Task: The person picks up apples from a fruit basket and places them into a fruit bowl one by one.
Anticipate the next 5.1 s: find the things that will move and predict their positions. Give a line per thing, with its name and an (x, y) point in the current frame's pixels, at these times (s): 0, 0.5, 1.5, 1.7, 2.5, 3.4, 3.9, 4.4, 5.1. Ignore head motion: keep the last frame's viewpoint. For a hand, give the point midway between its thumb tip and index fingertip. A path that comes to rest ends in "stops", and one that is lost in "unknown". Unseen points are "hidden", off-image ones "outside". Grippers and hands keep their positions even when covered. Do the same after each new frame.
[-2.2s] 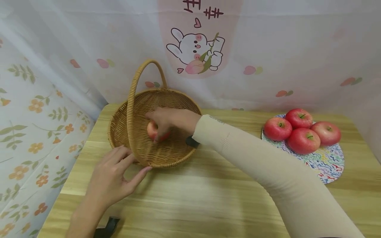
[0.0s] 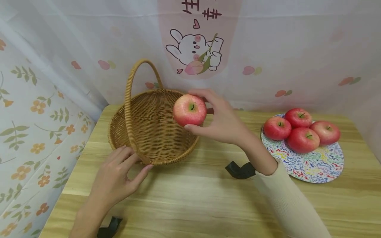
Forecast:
red apple: (190, 111) (223, 116) (271, 133) (278, 135) (287, 146) (286, 149) stops
right hand: (189, 110) (224, 114) (273, 132) (281, 135) (288, 147) (287, 150) (287, 150) (287, 150) (298, 139)

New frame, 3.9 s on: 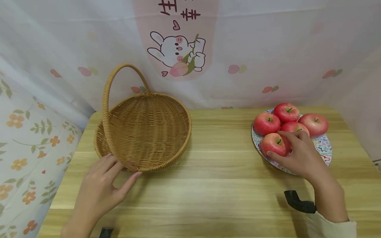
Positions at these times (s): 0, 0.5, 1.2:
left hand: (137, 170) (137, 170) (129, 170)
right hand: (277, 146) (276, 145) (286, 135)

